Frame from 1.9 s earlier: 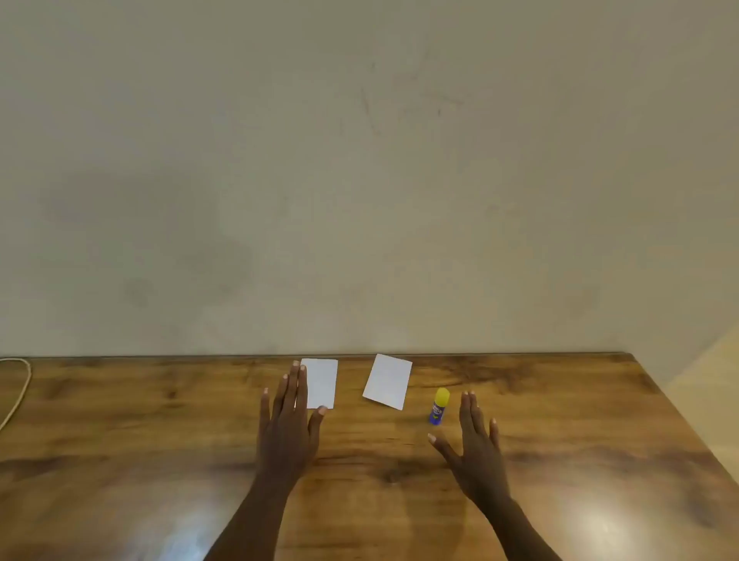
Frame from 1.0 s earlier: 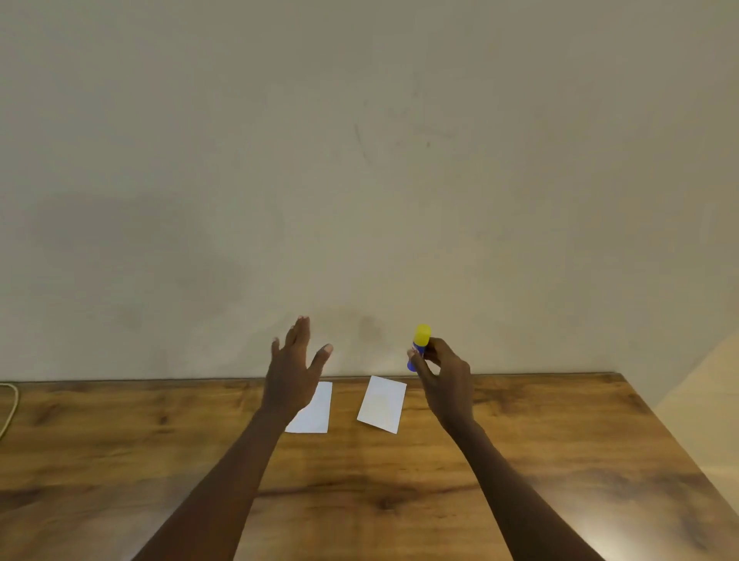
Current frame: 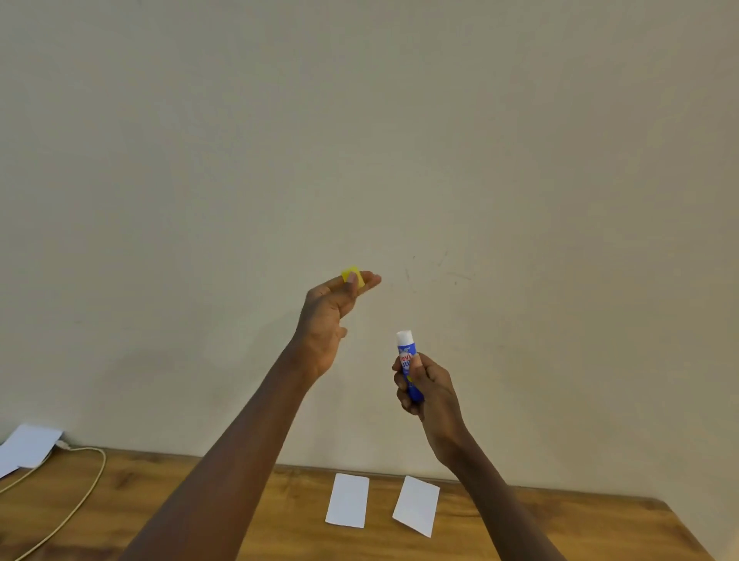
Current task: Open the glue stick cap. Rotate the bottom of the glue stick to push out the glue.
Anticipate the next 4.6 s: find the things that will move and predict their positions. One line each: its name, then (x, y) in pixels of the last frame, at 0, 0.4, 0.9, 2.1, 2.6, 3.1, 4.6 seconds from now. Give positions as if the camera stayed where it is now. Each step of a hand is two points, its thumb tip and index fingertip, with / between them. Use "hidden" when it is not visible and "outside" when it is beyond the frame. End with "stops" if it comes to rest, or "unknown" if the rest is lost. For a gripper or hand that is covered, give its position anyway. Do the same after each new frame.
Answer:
blue glue stick: (410, 365) (403, 341) (392, 325) (397, 319) (401, 319) (410, 316) (407, 314)
yellow glue stick cap: (351, 276) (372, 324) (354, 314) (364, 309) (367, 307) (375, 306) (374, 304)
left hand: (359, 276)/(377, 278) (389, 321)/(396, 321) (387, 307)/(369, 315) (396, 301)/(382, 312) (399, 298)/(387, 310) (408, 296)/(397, 306) (408, 296)/(393, 310)
right hand: (409, 352)/(390, 368) (398, 335)/(395, 325) (383, 352)/(395, 341) (408, 335)/(384, 347) (418, 332)/(390, 344) (409, 333)/(402, 341) (404, 336)/(401, 340)

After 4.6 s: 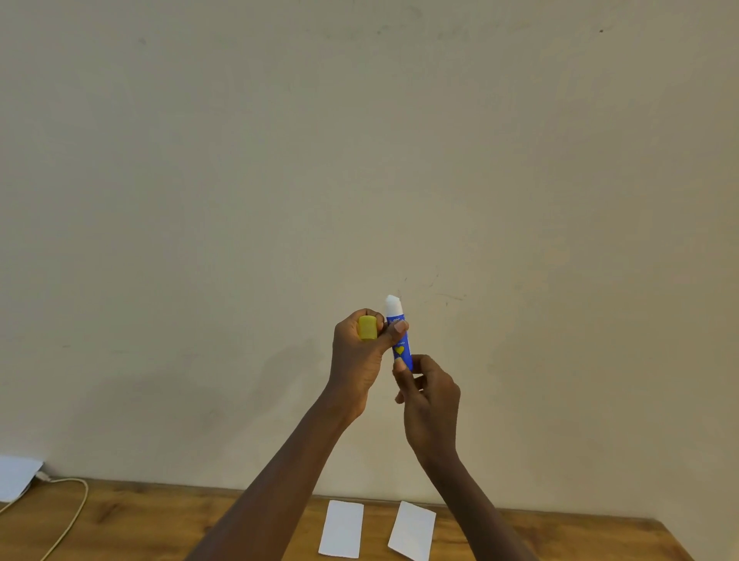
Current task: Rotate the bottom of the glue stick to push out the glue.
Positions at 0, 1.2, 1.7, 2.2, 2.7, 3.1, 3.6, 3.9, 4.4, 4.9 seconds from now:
blue glue stick: (400, 337) (394, 342) (401, 339) (398, 335) (398, 334) (400, 331) (401, 330) (404, 332) (389, 385) (380, 492)
yellow glue stick cap: (367, 327) (362, 335) (370, 331) (368, 328) (368, 326) (368, 324) (370, 323) (371, 326) (357, 378) (332, 500)
left hand: (400, 319)/(386, 333) (395, 328)/(382, 338) (404, 325)/(389, 335) (401, 321)/(387, 332) (401, 319)/(387, 330) (403, 318)/(388, 329) (405, 316)/(395, 326) (405, 319)/(392, 331) (394, 378)/(380, 389) (357, 501)/(344, 494)
right hand: (396, 359)/(394, 362) (395, 363)/(391, 364) (393, 362)/(393, 363) (403, 357)/(384, 365) (411, 357)/(391, 358) (405, 355)/(387, 355) (411, 355)/(400, 354) (423, 354)/(405, 357) (377, 403)/(401, 376) (367, 507)/(363, 493)

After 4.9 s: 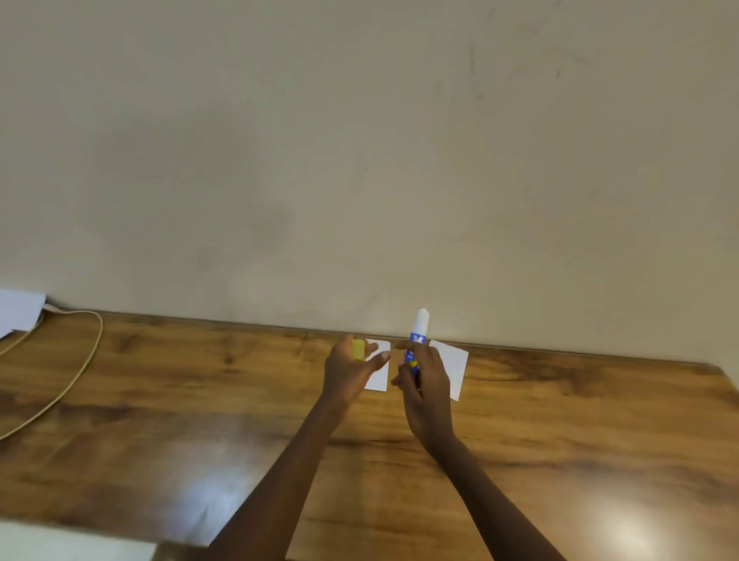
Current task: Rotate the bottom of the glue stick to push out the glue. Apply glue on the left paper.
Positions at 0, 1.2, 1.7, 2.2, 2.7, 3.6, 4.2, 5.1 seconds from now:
blue glue stick: (417, 344) (404, 408) (411, 397) (401, 411) (393, 413) (421, 419) (402, 415) (390, 404)
yellow glue stick cap: (358, 348) (350, 421) (350, 413) (349, 412) (350, 412) stops
small white paper: (375, 367) (389, 430) (391, 425) (388, 427) (390, 427) (394, 424) (384, 417) (373, 421)
left hand: (388, 351)/(372, 342) (381, 426)/(336, 389) (385, 425)/(339, 382) (386, 430)/(347, 384) (384, 434)/(347, 384) (384, 426)/(345, 389) (377, 425)/(348, 398) (377, 427)/(349, 397)
right hand: (400, 358)/(396, 344) (393, 446)/(388, 412) (402, 398)/(402, 387) (382, 410)/(386, 401) (374, 412)/(378, 405) (398, 416)/(415, 393) (388, 430)/(381, 405) (374, 405)/(379, 401)

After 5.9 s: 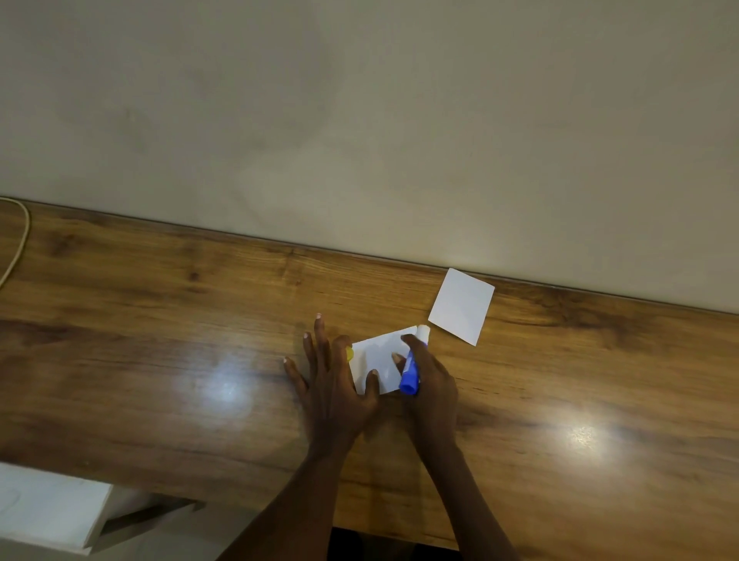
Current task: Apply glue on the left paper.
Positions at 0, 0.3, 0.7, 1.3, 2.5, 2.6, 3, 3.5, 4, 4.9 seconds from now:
blue glue stick: (413, 363) (415, 371) (421, 356) (393, 361) (408, 371) (409, 369) (409, 369) (395, 364) (446, 347) (464, 379)
small white paper: (387, 361) (397, 379) (397, 383) (390, 386) (386, 369) (391, 371) (389, 367) (395, 353) (399, 364) (393, 353)
left hand: (376, 370)/(346, 336) (376, 365)/(346, 337) (380, 373)/(346, 336) (381, 374)/(352, 337) (376, 368)/(347, 336) (375, 372)/(348, 339) (379, 370)/(349, 339) (381, 372)/(351, 338) (377, 374)/(351, 344) (364, 361)/(355, 346)
right hand: (389, 371)/(406, 340) (403, 390)/(393, 354) (388, 355)/(393, 337) (378, 359)/(380, 352) (401, 389)/(385, 360) (405, 387)/(386, 363) (386, 355)/(391, 339) (379, 359)/(384, 355) (428, 338)/(435, 337) (450, 384)/(473, 361)

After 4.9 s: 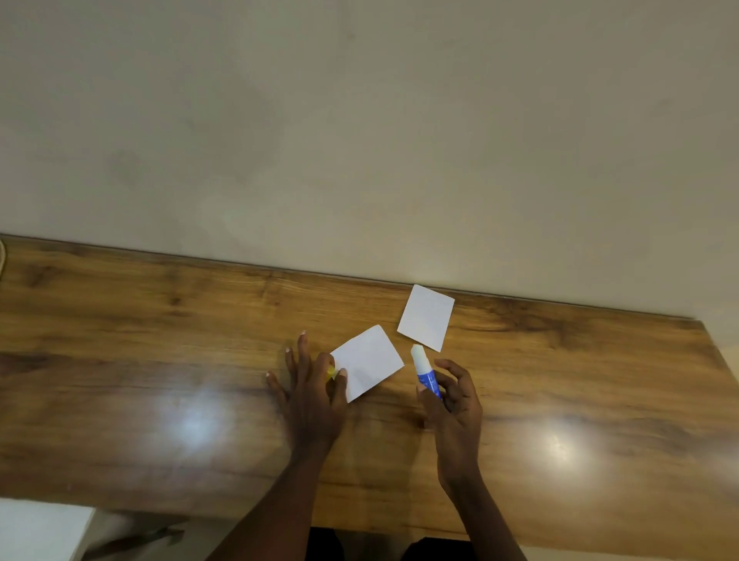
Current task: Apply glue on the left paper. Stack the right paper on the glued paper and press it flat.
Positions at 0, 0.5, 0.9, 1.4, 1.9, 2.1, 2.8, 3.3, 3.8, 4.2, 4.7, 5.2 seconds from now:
blue glue stick: (427, 376) (515, 404) (566, 382) (570, 398) (562, 403) stops
yellow glue stick cap: (331, 372) (327, 371) (493, 379) (504, 391) stops
small white paper: (367, 362) (363, 367) (363, 367) (363, 367) (363, 367) (363, 367) (374, 357) (349, 372) (351, 382) (341, 364) hidden hidden
small white paper: (426, 317) (426, 317) (426, 317) (426, 317) (426, 317) (426, 317) (444, 330) (396, 357) (393, 377) (381, 382) (380, 379) (377, 377)
left hand: (340, 371)/(332, 358) (347, 368)/(337, 361) (506, 372)/(503, 348) (508, 393)/(506, 356) (436, 342)/(429, 313) (412, 333)/(402, 307) (377, 352)/(371, 329) (330, 395)/(313, 370) (337, 393)/(339, 361) (336, 388)/(335, 360) stops
right hand: (417, 384)/(435, 361) (498, 408)/(527, 387) (543, 389)/(563, 371) (541, 409)/(561, 389) (559, 383)/(567, 351) (459, 336)/(465, 324) (456, 331)/(457, 332) (411, 344)/(409, 339) (397, 352)/(395, 349) (384, 359)/(382, 354) (380, 355)/(377, 349) (374, 355)/(375, 348)

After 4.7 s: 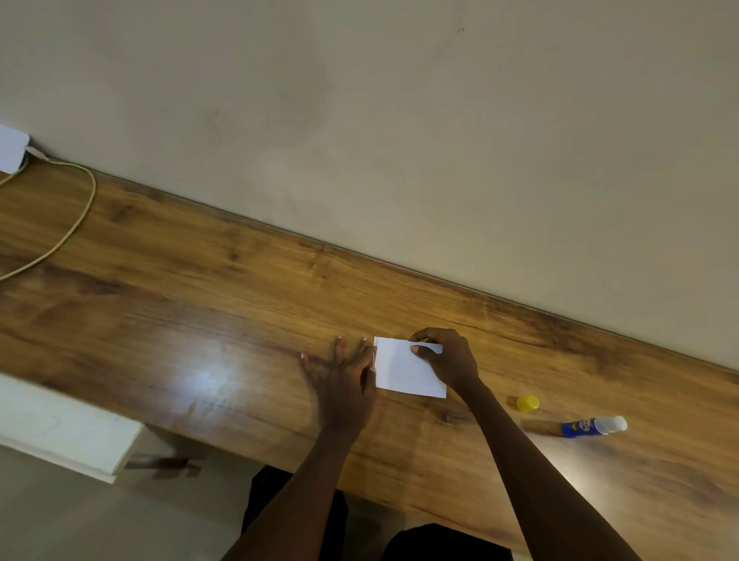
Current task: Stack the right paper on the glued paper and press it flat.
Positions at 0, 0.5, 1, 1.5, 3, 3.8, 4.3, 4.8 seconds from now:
small white paper: (410, 367) (407, 364) (404, 363) (407, 363) (411, 360) (434, 322) (450, 312) (454, 316)
left hand: (369, 364)/(369, 338) (371, 367)/(369, 338) (374, 369)/(375, 340) (375, 370)/(375, 341) (378, 371)/(373, 341) (385, 362)/(373, 333) (385, 362)/(376, 335) (392, 368)/(379, 338)
right hand: (414, 344)/(412, 338) (408, 343)/(410, 336) (412, 343)/(417, 331) (416, 372)/(425, 342) (420, 366)/(451, 352) (438, 347)/(447, 338) (467, 328)/(463, 329) (532, 333)/(536, 323)

